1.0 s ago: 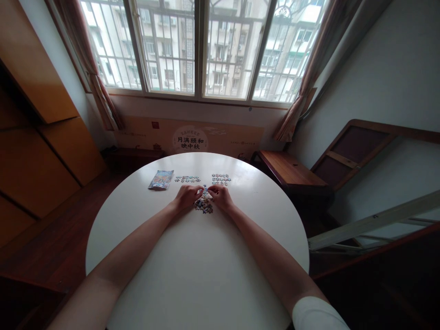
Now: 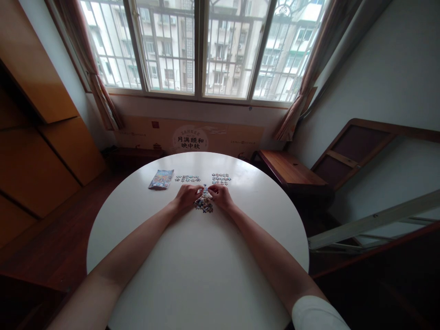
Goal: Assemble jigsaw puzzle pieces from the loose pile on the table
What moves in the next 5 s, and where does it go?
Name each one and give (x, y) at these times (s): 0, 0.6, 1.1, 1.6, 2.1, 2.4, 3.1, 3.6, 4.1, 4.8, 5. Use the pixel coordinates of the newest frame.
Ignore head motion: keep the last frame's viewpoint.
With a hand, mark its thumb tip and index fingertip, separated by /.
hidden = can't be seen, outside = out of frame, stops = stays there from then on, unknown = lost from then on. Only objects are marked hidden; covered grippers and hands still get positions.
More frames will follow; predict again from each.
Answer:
small jigsaw puzzle piece: hidden hidden hidden hidden hidden hidden hidden (208, 191) (207, 191) (182, 178) (178, 182)
left hand: (203, 191)/(203, 190) (203, 191)/(204, 190) (203, 191)/(203, 190) (203, 191)/(203, 190) (202, 191)/(203, 191) (203, 191)/(203, 191) (203, 191)/(204, 191) (203, 191)/(204, 188) (205, 193)/(208, 191) (182, 178)/(183, 177) (177, 184)/(178, 182)

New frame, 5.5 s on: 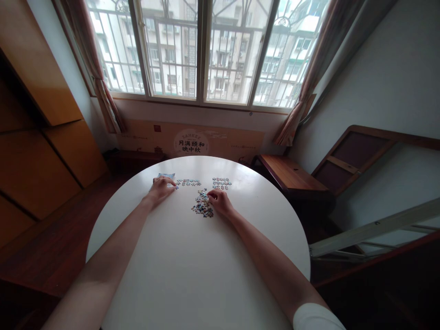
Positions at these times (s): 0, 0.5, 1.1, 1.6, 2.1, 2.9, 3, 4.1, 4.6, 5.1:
left hand: (175, 187)/(175, 188) (176, 187)/(177, 188) (176, 187)/(177, 187) (179, 183)/(179, 184) (202, 196)/(203, 196) (202, 198)/(203, 197) (202, 198)/(203, 197) (203, 197)/(205, 195) stops

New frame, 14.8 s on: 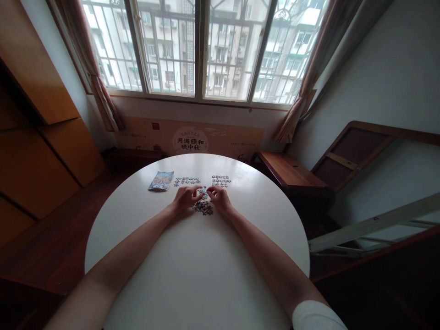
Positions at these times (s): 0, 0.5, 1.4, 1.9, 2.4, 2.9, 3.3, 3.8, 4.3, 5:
small jigsaw puzzle piece: (201, 190) (202, 191) (204, 192) (205, 191) (212, 186) (232, 186) stops
right hand: (208, 192)/(206, 192) (208, 192)/(206, 192) (206, 195)/(203, 191) (208, 192)/(205, 187) (216, 187)/(213, 184) (236, 187)/(235, 185) (235, 186)/(234, 184) (232, 187)/(229, 188) (231, 188)/(228, 187) (227, 186)/(224, 184)

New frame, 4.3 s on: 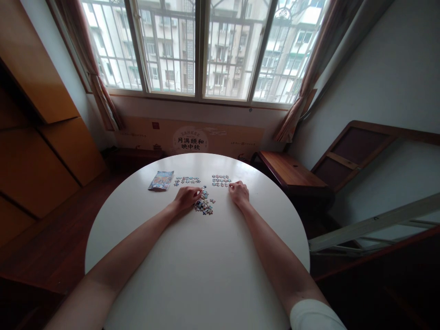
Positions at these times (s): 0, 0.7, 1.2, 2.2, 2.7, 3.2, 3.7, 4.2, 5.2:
right hand: (231, 187)/(228, 186) (227, 185)/(224, 183) (213, 192)/(210, 192) (207, 199)/(208, 198) (208, 199)/(210, 199) (208, 193)/(209, 195) (207, 191)/(207, 190) (207, 193)/(207, 191) (205, 195)/(206, 193)

